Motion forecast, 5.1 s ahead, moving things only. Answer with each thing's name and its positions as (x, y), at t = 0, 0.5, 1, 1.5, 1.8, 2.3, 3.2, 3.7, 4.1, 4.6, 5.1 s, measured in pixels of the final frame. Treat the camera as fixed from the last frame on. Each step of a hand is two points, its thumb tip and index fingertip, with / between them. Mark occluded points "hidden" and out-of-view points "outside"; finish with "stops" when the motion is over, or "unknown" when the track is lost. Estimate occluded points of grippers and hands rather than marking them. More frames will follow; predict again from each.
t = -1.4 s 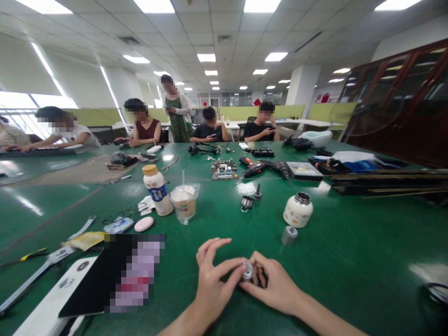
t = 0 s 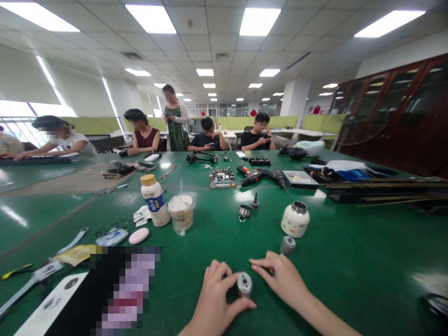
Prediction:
left hand: (257, 308)/(248, 283) (257, 309)/(250, 281) (243, 282)/(248, 279) (226, 266)/(232, 262) (240, 283)/(246, 281) (236, 281)/(246, 266) (229, 267)/(233, 263) (239, 280)/(244, 276) (237, 285)/(244, 263) (227, 265)/(232, 261) (232, 268)/(236, 264)
right hand: (254, 264)/(250, 261) (247, 279)/(244, 284) unknown

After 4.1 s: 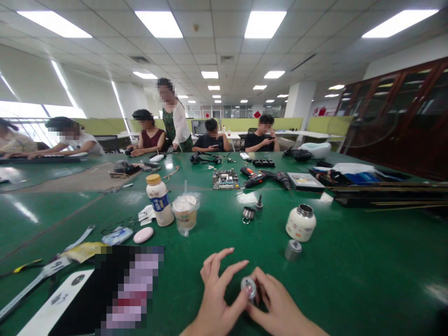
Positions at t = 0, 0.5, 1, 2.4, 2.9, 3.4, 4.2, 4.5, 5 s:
left hand: (240, 287)/(248, 265) (231, 267)/(236, 263) (235, 270)/(240, 266) (235, 272)/(241, 267) (241, 289)/(252, 273) (228, 267)/(232, 263) (241, 283)/(251, 280) (239, 286)/(251, 271) (235, 272)/(241, 267)

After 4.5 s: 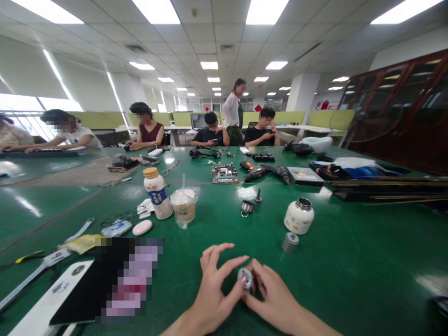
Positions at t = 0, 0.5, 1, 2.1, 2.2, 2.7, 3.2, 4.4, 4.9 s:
left hand: (236, 276)/(248, 262) (233, 263)/(238, 259) (231, 261)/(236, 258) (226, 255)/(231, 250) (225, 257)/(230, 253) (238, 273)/(245, 270) (247, 294)/(246, 257) (253, 297)/(247, 286) (255, 298)/(249, 285)
right hand: (243, 291)/(249, 285) (242, 293)/(249, 287) (241, 292)/(249, 287) (242, 294)/(248, 286) (242, 294)/(248, 285) (242, 290)/(248, 286) (255, 275)/(247, 261) (256, 257)/(252, 253) (245, 275)/(247, 281)

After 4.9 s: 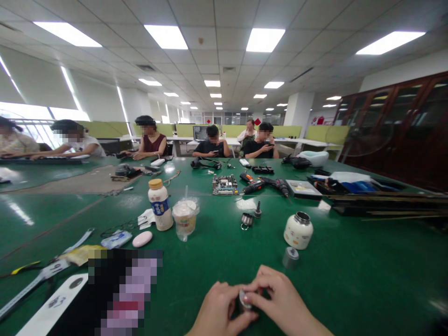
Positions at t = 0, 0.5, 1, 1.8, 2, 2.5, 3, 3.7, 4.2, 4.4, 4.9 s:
right hand: (245, 292)/(248, 298) (248, 290)/(244, 292) (257, 277)/(251, 268) (246, 291)/(243, 294) (246, 291)/(242, 294) (248, 291)/(242, 293) (249, 289)/(248, 290) (257, 277)/(248, 266) (253, 294)/(245, 277) (253, 281)/(249, 269) (255, 274)/(253, 266)

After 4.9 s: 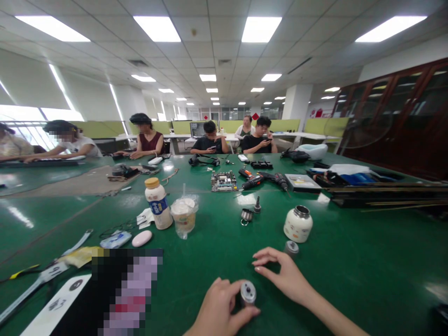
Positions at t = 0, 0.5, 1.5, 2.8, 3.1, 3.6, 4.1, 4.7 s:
right hand: (255, 269)/(253, 261) (250, 285)/(249, 275) (254, 269)/(253, 265) (256, 262)/(258, 263) (250, 286)/(251, 288) (252, 270)/(248, 269) (254, 266)/(252, 266) (248, 284)/(246, 287)

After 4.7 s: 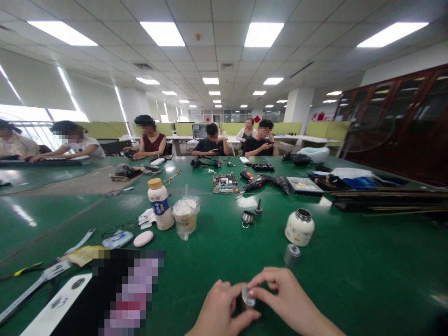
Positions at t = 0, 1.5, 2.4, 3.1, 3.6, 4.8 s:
left hand: (260, 316)/(253, 297) (261, 317)/(253, 298) (262, 324)/(251, 282) (231, 268)/(235, 263) (241, 288)/(246, 282) (248, 293)/(252, 292)
right hand: (249, 287)/(247, 289) (251, 277)/(250, 279) (260, 267)/(267, 293) (247, 313)/(246, 304) (245, 311)/(248, 308) (247, 306)/(245, 292)

